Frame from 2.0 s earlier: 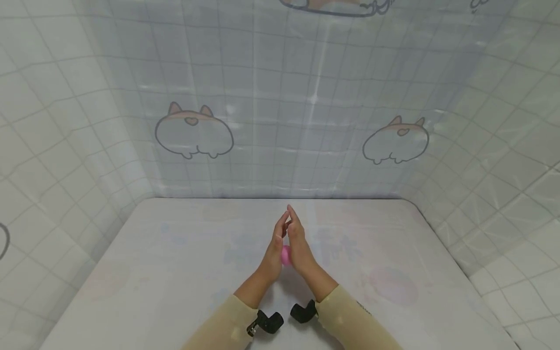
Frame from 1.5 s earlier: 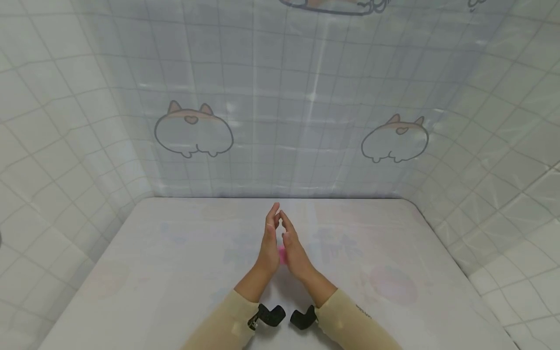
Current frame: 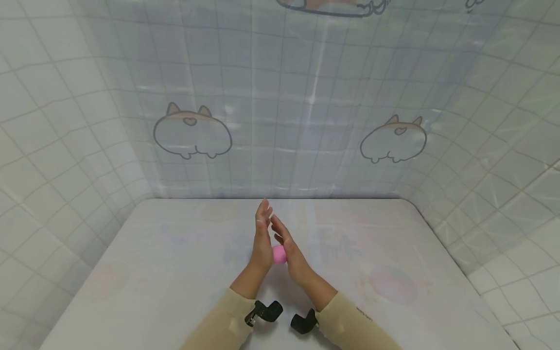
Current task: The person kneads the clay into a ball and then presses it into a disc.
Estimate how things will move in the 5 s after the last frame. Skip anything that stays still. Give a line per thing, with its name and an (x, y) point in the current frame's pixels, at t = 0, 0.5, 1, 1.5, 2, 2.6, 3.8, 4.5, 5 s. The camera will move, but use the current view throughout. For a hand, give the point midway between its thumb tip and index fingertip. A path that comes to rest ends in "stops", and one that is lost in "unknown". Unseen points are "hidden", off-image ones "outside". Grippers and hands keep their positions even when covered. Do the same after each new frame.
pink clay ball: (279, 254) (283, 253) (288, 253) (282, 254) (281, 257) (290, 257) (293, 249) (287, 250) (286, 252)
left hand: (255, 210) (268, 218) (275, 221) (266, 214) (265, 214) (279, 226) (280, 218) (271, 214) (271, 213)
right hand: (272, 228) (281, 221) (284, 214) (276, 223) (276, 229) (289, 213) (293, 214) (281, 217) (283, 226)

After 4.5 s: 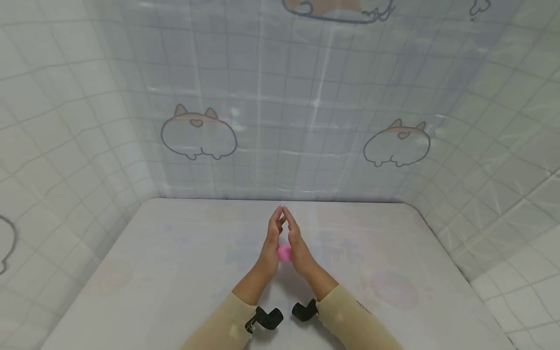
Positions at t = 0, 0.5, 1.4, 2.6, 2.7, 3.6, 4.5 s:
left hand: (270, 216) (271, 215) (274, 218) (283, 220) (280, 218) (276, 220) (266, 219)
right hand: (280, 220) (281, 229) (283, 218) (291, 212) (288, 215) (292, 216) (279, 230)

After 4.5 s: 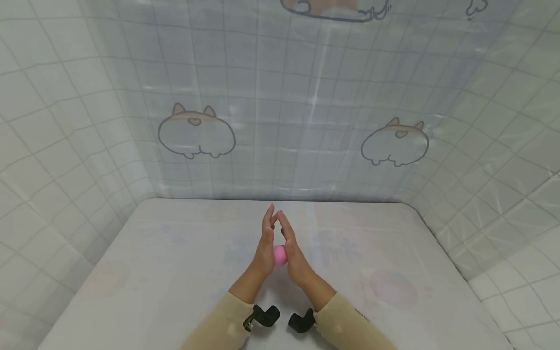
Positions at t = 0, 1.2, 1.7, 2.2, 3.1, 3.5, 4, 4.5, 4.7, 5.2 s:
right hand: (276, 227) (272, 218) (284, 209) (282, 211) (287, 207) (281, 210) (269, 219) (281, 213) (283, 210) (275, 214)

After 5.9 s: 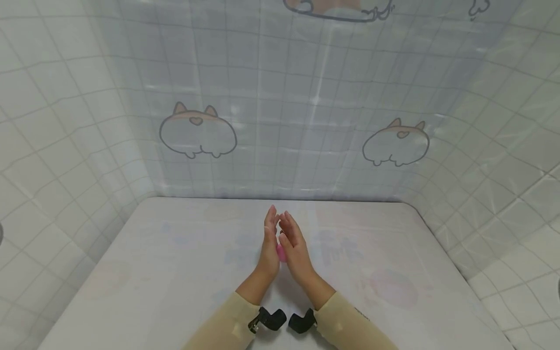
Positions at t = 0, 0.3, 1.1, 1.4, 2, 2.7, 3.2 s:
pink clay ball: (282, 253) (286, 249) (323, 225) (335, 224) hidden hidden hidden
left hand: (262, 217) (261, 215) (245, 214) (234, 211) (227, 229) (229, 242) (231, 242)
right hand: (274, 225) (278, 221) (304, 209) (316, 208) (321, 222) (321, 238) (314, 238)

